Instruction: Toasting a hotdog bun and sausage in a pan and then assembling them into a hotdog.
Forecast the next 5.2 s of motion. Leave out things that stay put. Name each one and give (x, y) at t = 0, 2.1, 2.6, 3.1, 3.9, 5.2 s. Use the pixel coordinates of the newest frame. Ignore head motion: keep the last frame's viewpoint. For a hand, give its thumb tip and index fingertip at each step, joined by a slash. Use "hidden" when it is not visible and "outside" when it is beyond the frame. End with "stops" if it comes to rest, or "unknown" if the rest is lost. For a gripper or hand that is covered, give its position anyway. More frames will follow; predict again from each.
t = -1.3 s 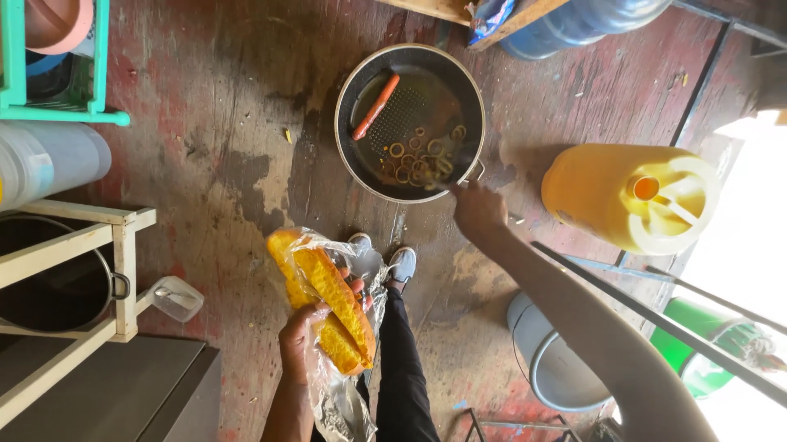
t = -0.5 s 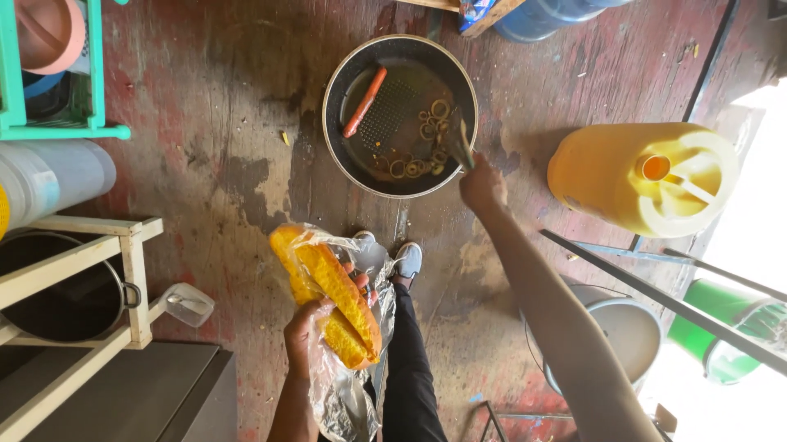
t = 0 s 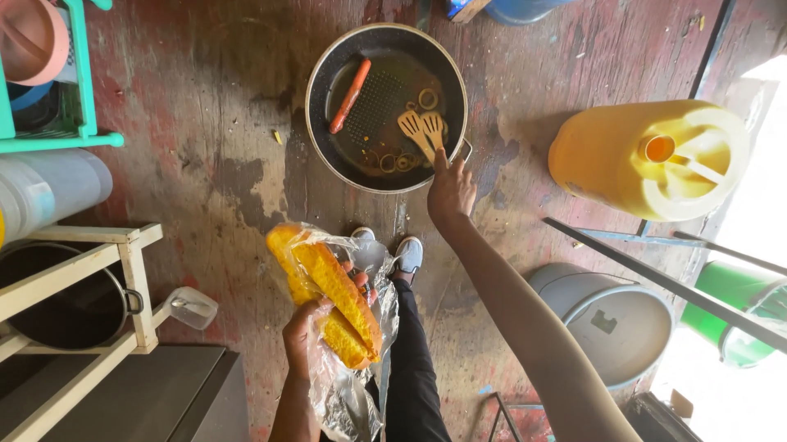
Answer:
toasted yellow hotdog bun: (325, 295) hidden hidden (246, 329) (244, 319) outside
red sausage: (350, 96) (350, 96) (350, 96) (350, 96) (351, 102) (465, 329)
slotted metal tongs: (429, 142) (432, 144) (402, 132) (363, 120) (365, 129) (579, 402)
clear plastic wrap: (349, 363) hidden hidden (285, 344) (279, 358) outside
right hand: (444, 179)/(441, 150) (444, 171)/(453, 168) (417, 169)/(413, 150) (365, 144)/(375, 127) (383, 161)/(386, 161) outside/(651, 433)

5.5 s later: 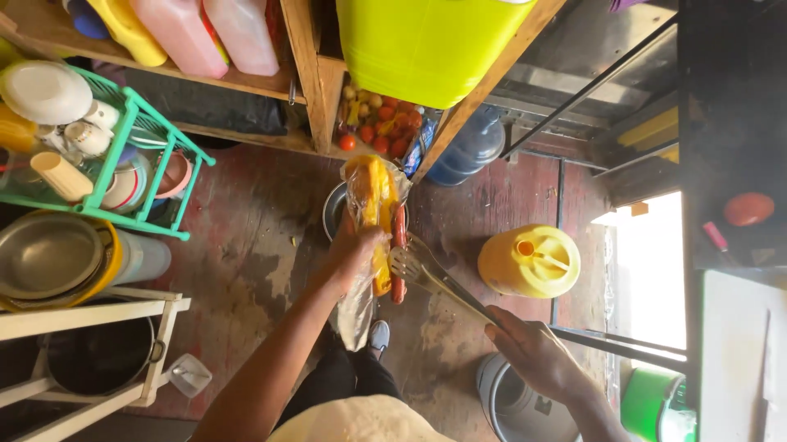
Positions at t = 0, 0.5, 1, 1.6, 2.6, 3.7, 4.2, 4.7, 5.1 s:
toasted yellow hotdog bun: (375, 215) (388, 227) (406, 244) (391, 238) (394, 254) (409, 279) (414, 284) (430, 261) (396, 290)
red sausage: (398, 252) (409, 255) (415, 268) (397, 238) (399, 251) (409, 283) (411, 285) (426, 267) (392, 282)
slotted metal tongs: (445, 285) (457, 293) (469, 301) (451, 308) (531, 304) (452, 251) (459, 255) (475, 233) (443, 256)
clear plastic wrap: (359, 270) (380, 295) (396, 301) (408, 283) (357, 323) (350, 307) (339, 297) (362, 312) (343, 309)
left hand: (380, 231)/(376, 195) (396, 247)/(395, 210) (420, 235)/(413, 213) (379, 220)/(391, 218) (400, 262)/(399, 229) (408, 256)/(375, 206) (326, 227)/(364, 197) (306, 254)/(403, 231) (363, 265)/(382, 225)
right hand: (492, 328)/(482, 321) (499, 347)/(492, 334) (514, 346)/(506, 335) (483, 371)/(487, 341) (509, 399)/(502, 387) (412, 318)/(425, 319) (418, 320)/(426, 324) (433, 309)/(434, 311) (402, 339)/(418, 333)

